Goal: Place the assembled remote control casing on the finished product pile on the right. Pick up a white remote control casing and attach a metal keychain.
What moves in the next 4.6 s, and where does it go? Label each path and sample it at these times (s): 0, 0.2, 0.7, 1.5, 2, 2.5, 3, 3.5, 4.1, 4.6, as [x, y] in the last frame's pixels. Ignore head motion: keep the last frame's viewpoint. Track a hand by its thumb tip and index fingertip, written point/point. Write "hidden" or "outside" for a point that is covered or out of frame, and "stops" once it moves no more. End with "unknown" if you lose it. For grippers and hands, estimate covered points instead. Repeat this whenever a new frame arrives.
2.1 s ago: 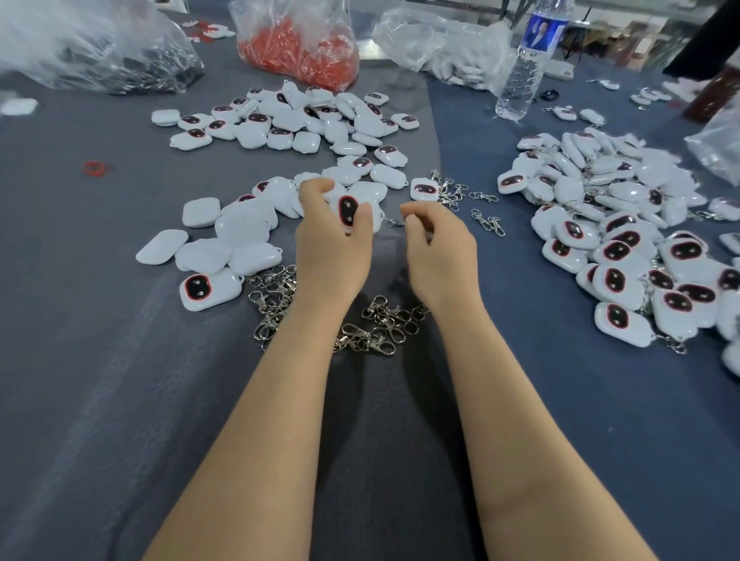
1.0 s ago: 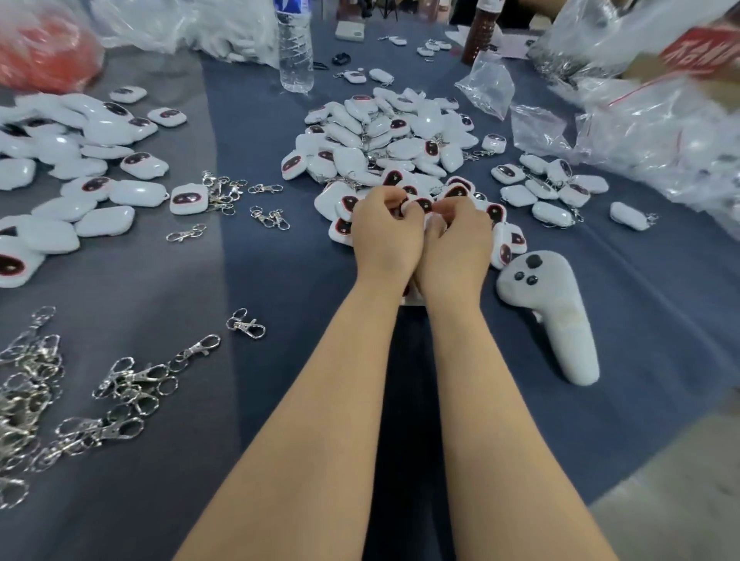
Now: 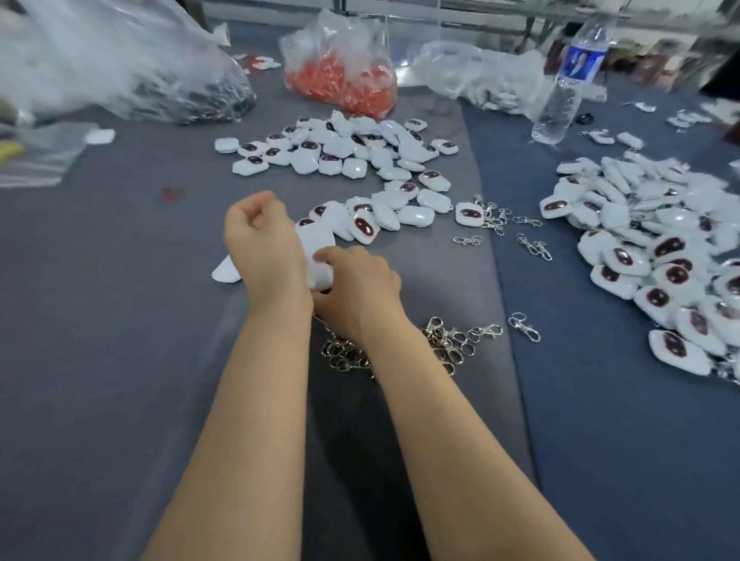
white remote casing: [318, 274] [335, 263] [387, 222] [344, 214] [378, 236] [429, 262] [412, 252] [419, 251] [412, 253] [418, 253]
metal keychain clasp: hidden hidden hidden [388, 290] [442, 233] [443, 243] [450, 245] [442, 247] [437, 245] [444, 243]
left hand: [270, 208]/[270, 192] [270, 210]/[269, 196] [381, 224]/[373, 213] [340, 206]/[369, 210] [390, 227]/[401, 230] [436, 227]/[458, 232] [439, 237]/[440, 249] [440, 239]/[442, 246] [432, 240]/[437, 247] [447, 239]/[441, 245]
right hand: [306, 284]/[318, 250] [314, 267]/[340, 235] [401, 255]/[426, 221] [377, 290]/[387, 286] [441, 238]/[434, 237] [452, 248]/[437, 243] [463, 241]/[452, 243] [445, 245]/[441, 250] [460, 238]/[451, 232] [456, 240]/[446, 245]

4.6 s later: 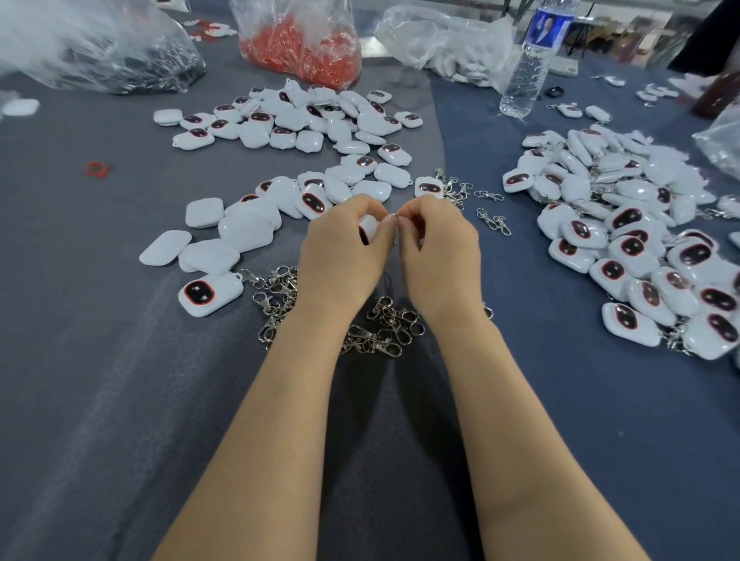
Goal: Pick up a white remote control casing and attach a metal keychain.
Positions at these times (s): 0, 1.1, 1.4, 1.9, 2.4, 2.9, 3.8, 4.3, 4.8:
white remote casing: [368, 229] [379, 226] [367, 226] [370, 230] [368, 227] [368, 227] [370, 229] [385, 231] [376, 230]
metal keychain clasp: [394, 217] [400, 221] [397, 208] [396, 223] [392, 212] [393, 213] [392, 218] [415, 219] [399, 225]
left hand: [397, 213]/[391, 219] [399, 210]/[396, 214] [390, 206]/[396, 212] [392, 213]/[393, 220] [384, 210]/[388, 216] [385, 210]/[390, 218] [386, 214]/[389, 221] [399, 228]/[387, 214] [390, 225]/[377, 210]
right hand: [407, 214]/[398, 219] [412, 211]/[397, 211] [407, 210]/[400, 202] [406, 215]/[398, 202] [394, 218]/[398, 211] [395, 219]/[398, 215] [390, 228]/[397, 225] [418, 229]/[417, 224] [404, 233]/[402, 231]

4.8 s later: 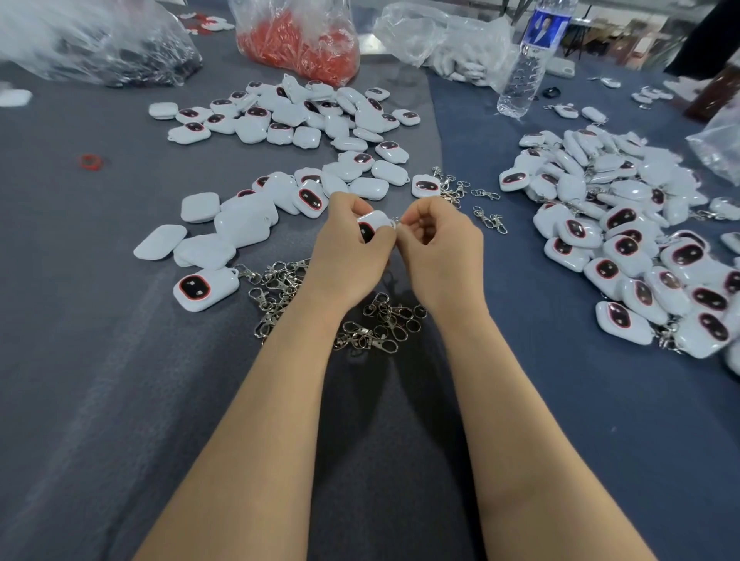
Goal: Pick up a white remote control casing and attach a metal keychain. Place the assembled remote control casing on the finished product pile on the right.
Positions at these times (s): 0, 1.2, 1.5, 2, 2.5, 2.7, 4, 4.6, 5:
white remote casing: [373, 227] [362, 209] [356, 213] [365, 220] [352, 210] [365, 222] [675, 236] hidden hidden
metal keychain clasp: [397, 222] [388, 218] [393, 217] [390, 207] [393, 214] [389, 203] hidden hidden hidden
left hand: [387, 221]/[374, 206] [367, 209]/[376, 188] [360, 208]/[364, 192] [369, 208]/[373, 200] [362, 202]/[366, 200] [368, 205]/[385, 204] [675, 227]/[663, 207] [601, 195]/[613, 188] [263, 164]/[272, 154]
right hand: [401, 229]/[399, 228] [397, 219]/[388, 226] [389, 222]/[385, 214] [399, 210]/[392, 216] [388, 217]/[383, 211] [393, 208]/[387, 206] [692, 249]/[703, 242] [642, 216]/[646, 197] [280, 244]/[290, 222]

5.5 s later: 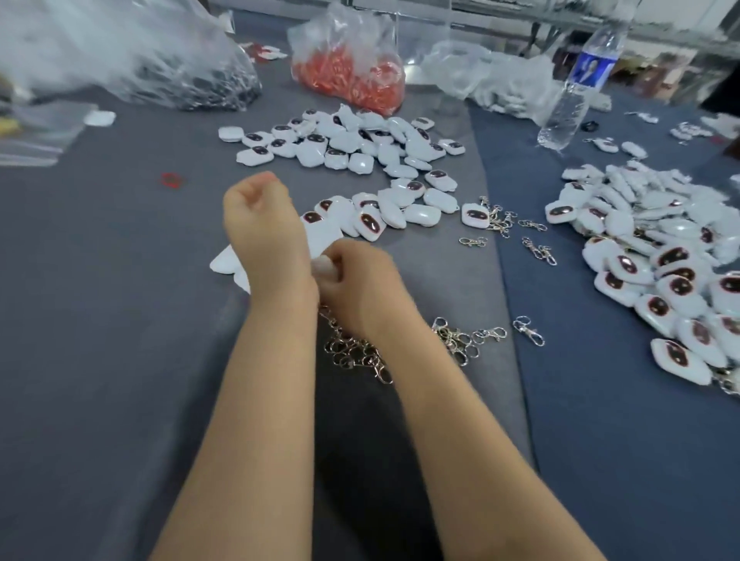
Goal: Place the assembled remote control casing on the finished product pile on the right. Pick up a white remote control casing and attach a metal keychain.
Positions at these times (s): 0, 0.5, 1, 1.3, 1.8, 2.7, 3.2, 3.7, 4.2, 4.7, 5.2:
white remote casing: [325, 268] [403, 221] [384, 233] [408, 247] [408, 245] [407, 232] [406, 230] [410, 231] stops
metal keychain clasp: hidden hidden [442, 237] [461, 223] [444, 238] [440, 241] [439, 249] [440, 242] [441, 242] [442, 242] [440, 251]
left hand: [272, 190]/[273, 176] [399, 222]/[386, 216] [386, 233]/[380, 218] [440, 238]/[447, 232] [425, 236]/[428, 240] [431, 244]/[434, 243] [432, 245]/[436, 246] [436, 244]/[438, 246] [431, 239]/[434, 243] stops
right hand: [310, 270]/[319, 269] [423, 256]/[432, 260] [442, 244]/[441, 249] [460, 229]/[457, 233] [461, 242]/[458, 241] [445, 241]/[436, 239] [447, 242]/[436, 244] [446, 241]/[437, 241] [446, 245]/[450, 241] stops

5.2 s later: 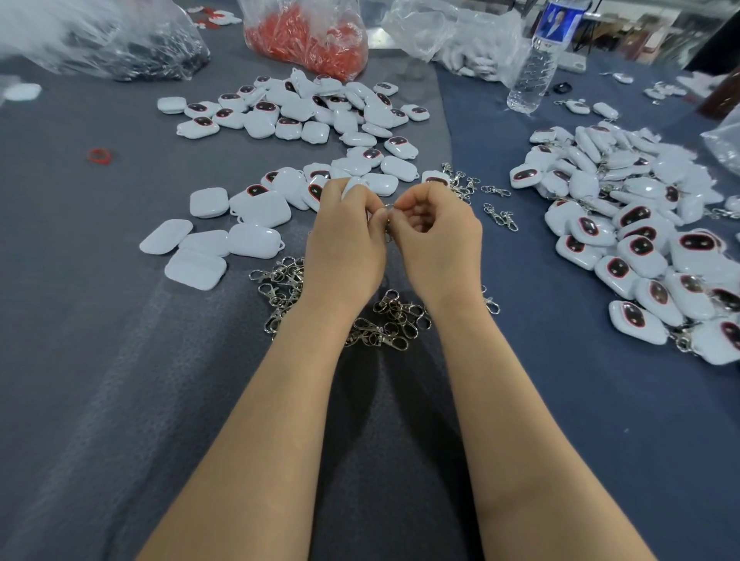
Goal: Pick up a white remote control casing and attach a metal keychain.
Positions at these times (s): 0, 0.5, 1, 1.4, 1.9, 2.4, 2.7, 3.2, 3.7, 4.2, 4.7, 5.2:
white remote casing: [356, 194] [364, 208] [383, 220] [380, 223] [377, 224] [372, 210] [368, 198] [367, 210] [355, 194] [363, 209] [351, 193] [347, 205]
metal keychain clasp: [387, 219] [391, 228] [416, 212] [407, 217] [398, 222] [398, 208] [392, 211] [396, 192] [392, 202] [403, 204] [389, 198] [391, 209]
left hand: [380, 204]/[380, 210] [383, 211]/[388, 214] [403, 216]/[384, 191] [396, 219]/[383, 194] [387, 219]/[380, 193] [373, 202]/[377, 197] [378, 196]/[379, 169] [368, 196]/[384, 197] [361, 188]/[360, 163] [361, 201]/[368, 199] [355, 191]/[353, 165] [350, 196]/[352, 188]
right hand: [391, 211]/[393, 207] [393, 219]/[401, 214] [420, 217]/[420, 212] [414, 222]/[410, 218] [403, 229]/[400, 223] [402, 197]/[398, 193] [399, 213]/[391, 220] [398, 194]/[389, 191] [398, 204]/[389, 215] [390, 199]/[385, 193] [394, 202]/[386, 209] [406, 209]/[394, 198]

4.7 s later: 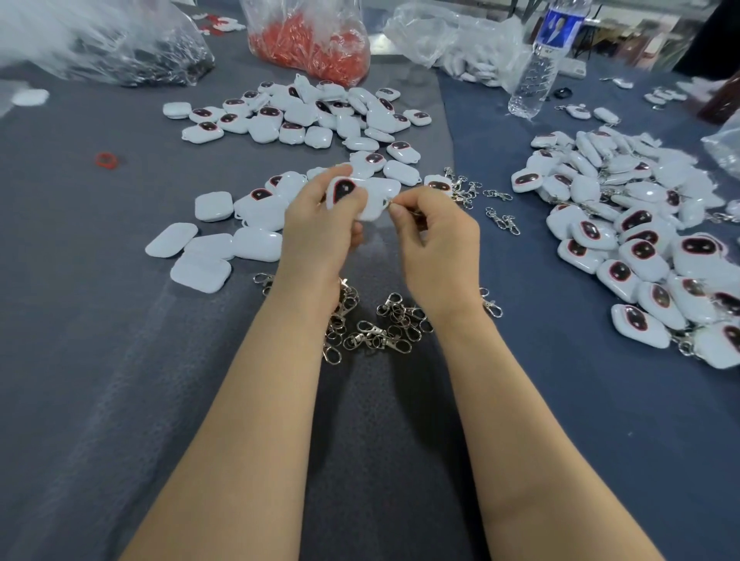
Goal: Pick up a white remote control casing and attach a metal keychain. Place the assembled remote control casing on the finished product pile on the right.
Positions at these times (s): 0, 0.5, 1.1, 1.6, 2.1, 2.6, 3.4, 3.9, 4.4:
white remote casing: [355, 197] [351, 209] [468, 215] [677, 250] hidden hidden hidden hidden hidden
metal keychain clasp: [392, 202] [395, 213] [487, 260] hidden hidden hidden hidden hidden hidden
white remote casing: [258, 244] [258, 244] [258, 244] [258, 244] [258, 244] [269, 248] [364, 190] [309, 187] [381, 228]
metal keychain clasp: hidden hidden hidden hidden hidden hidden hidden [353, 279] [431, 202]
left hand: [359, 195]/[357, 170] [354, 200]/[355, 192] [468, 203]/[456, 185] [674, 243]/[656, 221] [537, 191]/[545, 175] [210, 181]/[216, 162] [362, 182]/[356, 185] [307, 178]/[314, 178] [372, 214]/[364, 207]
right hand: [397, 206]/[389, 212] [408, 212]/[397, 202] [479, 215]/[478, 211] [692, 271]/[709, 258] [529, 228]/[536, 218] [255, 254]/[257, 231] [365, 244]/[377, 252] [353, 269]/[349, 267] [429, 211]/[430, 186]

